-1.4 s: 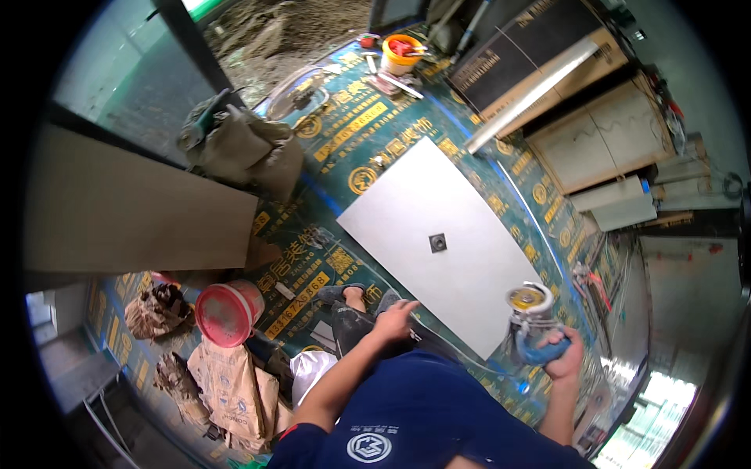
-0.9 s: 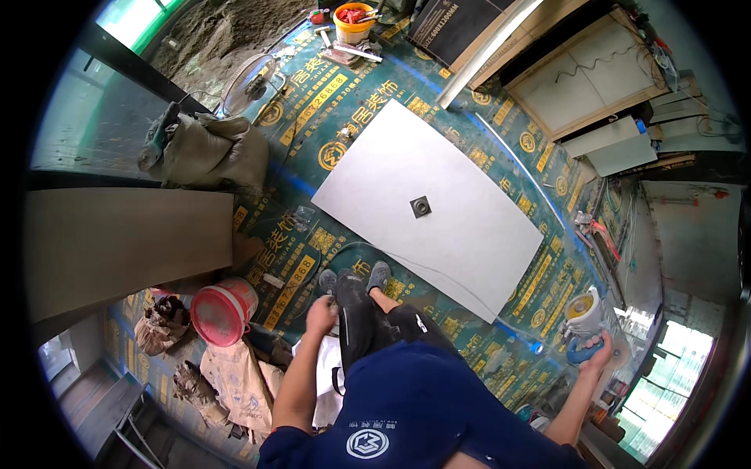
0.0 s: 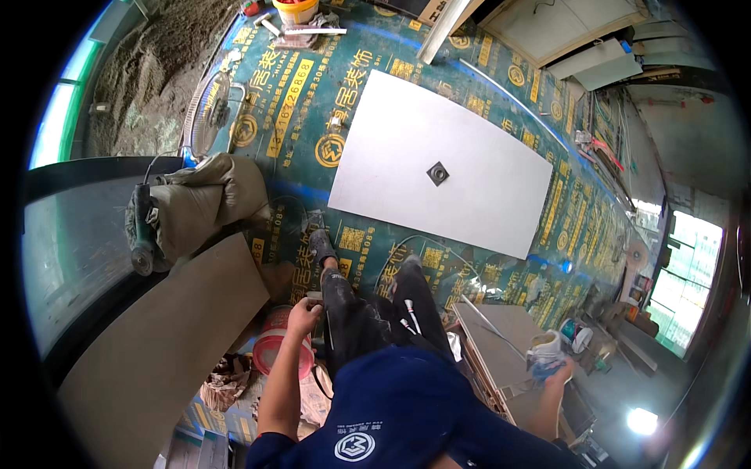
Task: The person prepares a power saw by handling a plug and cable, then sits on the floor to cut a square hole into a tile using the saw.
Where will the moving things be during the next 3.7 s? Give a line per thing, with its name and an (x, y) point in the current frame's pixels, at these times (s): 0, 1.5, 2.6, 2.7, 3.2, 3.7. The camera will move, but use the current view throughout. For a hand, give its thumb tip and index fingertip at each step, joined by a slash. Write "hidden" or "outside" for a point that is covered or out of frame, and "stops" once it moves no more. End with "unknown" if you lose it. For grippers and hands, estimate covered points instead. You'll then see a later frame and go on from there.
blue and silver power saw: (546, 355) (419, 217) (395, 191) (394, 189) (389, 190) hidden
grey power cable: (440, 246) (450, 210) (423, 205) (422, 206) (418, 207) hidden
left hand: (320, 307)/(316, 303) (305, 242)/(303, 247) (330, 178)/(327, 188) stops
right hand: (569, 357)/(565, 362) (438, 212)/(434, 217) (395, 209)/(399, 202) (395, 207)/(398, 200) (392, 204)/(394, 198) unknown

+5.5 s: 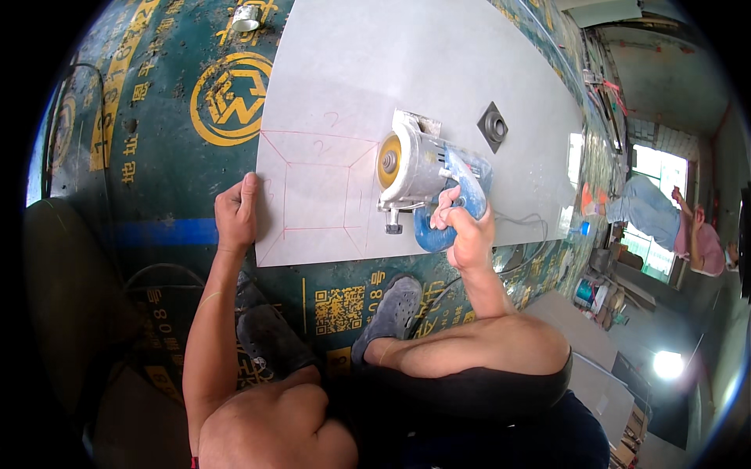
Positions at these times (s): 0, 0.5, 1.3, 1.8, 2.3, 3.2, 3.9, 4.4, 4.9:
blue and silver power saw: (429, 177) (428, 177) (429, 174) (428, 173) (427, 175) (426, 176) (423, 180) (421, 186) (420, 190)
grey power cable: (534, 220) (534, 222) (533, 223) (532, 222) (530, 222) (531, 225) (529, 227) (524, 231) (526, 237)
left hand: (251, 174)/(248, 203) (251, 173)/(247, 203) (252, 174)/(247, 204) (252, 175)/(249, 202) (253, 175)/(249, 201) (254, 175)/(250, 201) (255, 175)/(253, 199) (257, 174)/(257, 195) (261, 173)/(260, 194)

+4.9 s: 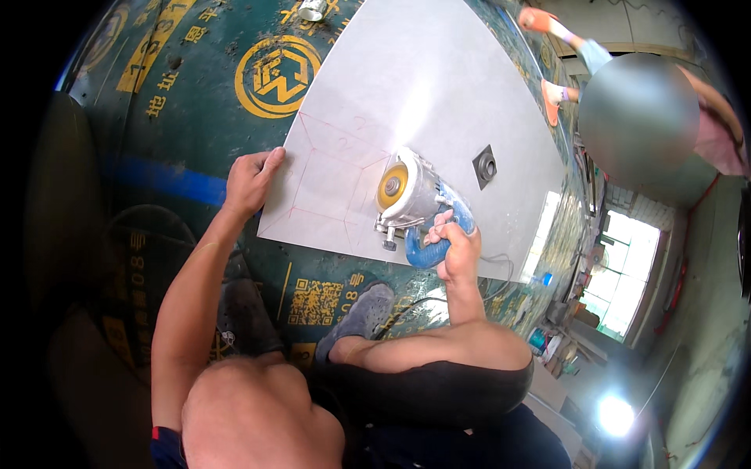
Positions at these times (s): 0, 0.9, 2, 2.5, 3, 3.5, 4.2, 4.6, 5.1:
blue and silver power saw: (419, 203) (415, 206) (411, 213) (410, 216) (408, 216) (407, 221) (405, 227) (404, 230) (404, 233)
right hand: (442, 227)/(446, 218) (441, 233)/(445, 222) (438, 242)/(442, 231) (438, 245)/(441, 233) (437, 243)/(440, 233) (437, 250)/(439, 237) (436, 256)/(438, 242) unknown

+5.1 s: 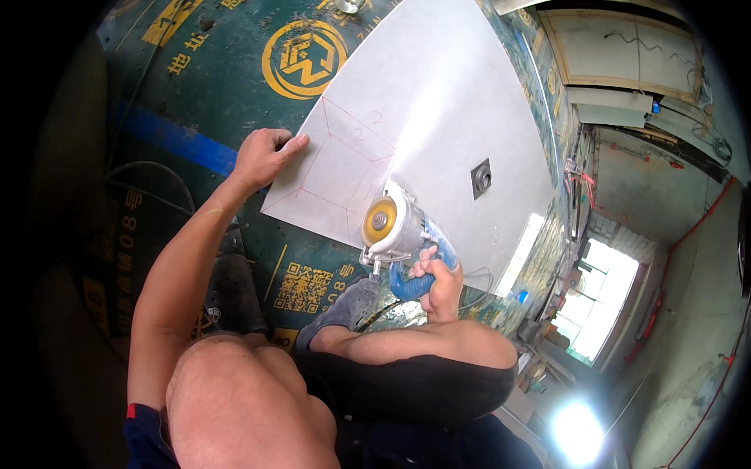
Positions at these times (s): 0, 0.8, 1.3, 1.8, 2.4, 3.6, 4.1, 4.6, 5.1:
blue and silver power saw: (401, 232) (400, 236) (398, 238) (397, 241) (396, 244) (393, 245) stops
left hand: (307, 138)/(283, 155) (306, 138)/(280, 153) (309, 147)/(290, 158) (310, 185)/(312, 180) stops

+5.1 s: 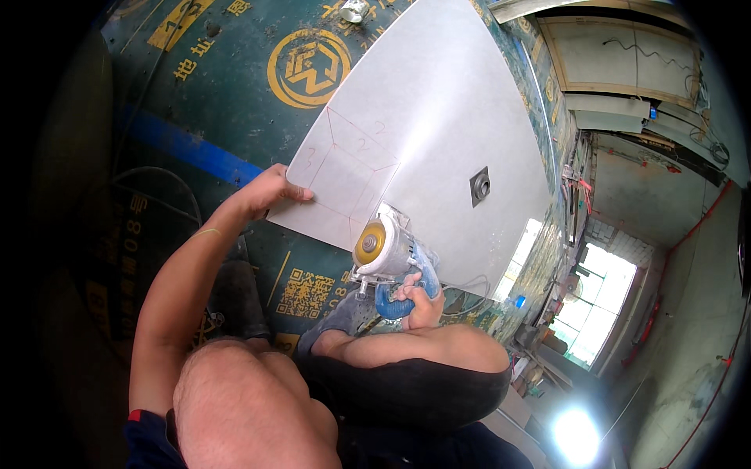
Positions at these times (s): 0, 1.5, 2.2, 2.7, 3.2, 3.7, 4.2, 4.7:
blue and silver power saw: (388, 254) (392, 251) (409, 220) (414, 209) (418, 200) (419, 199) (501, 201) (504, 92)
grey power cable: (478, 281) (481, 284) (486, 280) (490, 277) (491, 277) (491, 276) (476, 304) (545, 223)
left hand: (312, 196)/(315, 189) (313, 198)/(315, 190) (312, 200)/(313, 188) (309, 200)/(313, 189) (310, 200)/(313, 189) (310, 202)/(314, 191) (309, 204)/(312, 196) (258, 171)/(243, 167)
right hand: (411, 290)/(415, 276) (412, 287)/(416, 273) (427, 253)/(432, 242) (432, 241)/(438, 230) (437, 231)/(442, 221) (437, 230)/(442, 220) (536, 236)/(532, 219) (549, 109)/(532, 105)

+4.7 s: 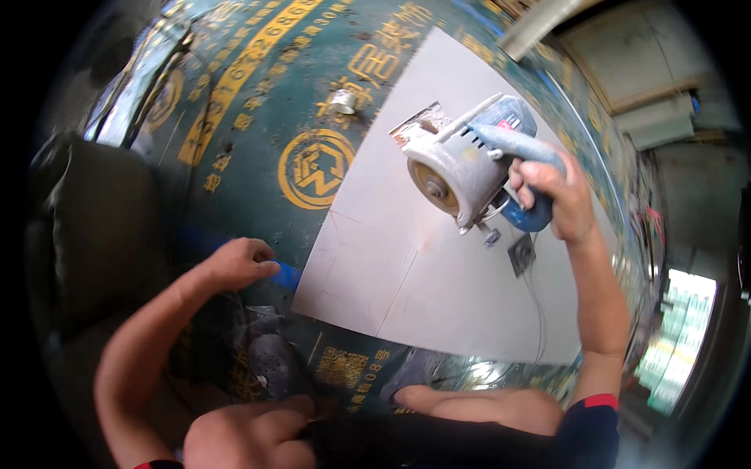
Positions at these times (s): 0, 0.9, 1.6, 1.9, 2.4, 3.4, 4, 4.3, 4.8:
blue and silver power saw: (475, 166) (381, 179) (367, 188) stops
grey power cable: (539, 317) (513, 296) (495, 300) stops
left hand: (277, 270)/(270, 263) (314, 236)/(317, 254) (314, 233)/(318, 249) stops
right hand: (531, 172)/(517, 169) (413, 173)/(411, 171) (394, 179)/(394, 175) (393, 180)/(393, 174) (393, 179)/(395, 176) (393, 178)/(395, 177) (391, 175)/(394, 176) (388, 174)/(393, 176) (382, 172)/(385, 172)

